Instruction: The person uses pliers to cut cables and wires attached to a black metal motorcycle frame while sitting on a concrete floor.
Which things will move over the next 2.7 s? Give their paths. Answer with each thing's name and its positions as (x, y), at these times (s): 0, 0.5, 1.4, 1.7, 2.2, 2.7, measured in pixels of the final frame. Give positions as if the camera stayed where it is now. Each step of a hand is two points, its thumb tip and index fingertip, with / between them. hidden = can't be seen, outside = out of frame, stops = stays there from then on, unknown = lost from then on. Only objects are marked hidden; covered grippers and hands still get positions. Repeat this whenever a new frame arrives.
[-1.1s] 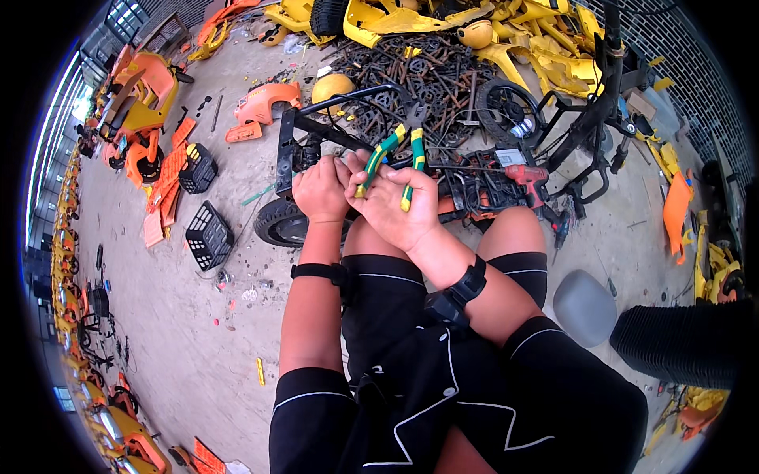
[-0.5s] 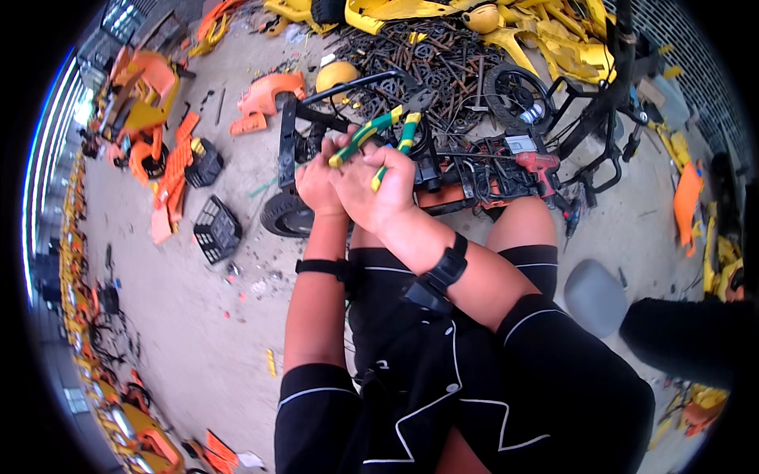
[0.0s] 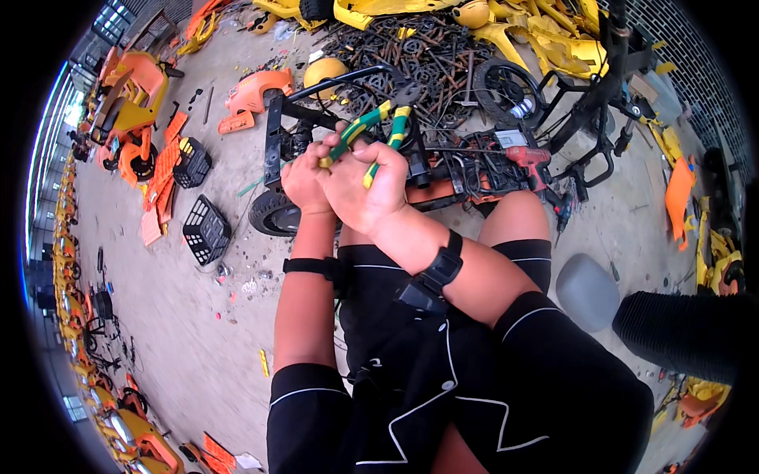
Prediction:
green and yellow handled pliers: (391, 115) (395, 117) (382, 119) (435, 133) (434, 129) (432, 126)
right hand: (369, 150)/(344, 134) (365, 148)/(346, 129) (370, 150)/(338, 138) (484, 164)/(425, 174) (464, 165)/(415, 173) (462, 165)/(413, 173)

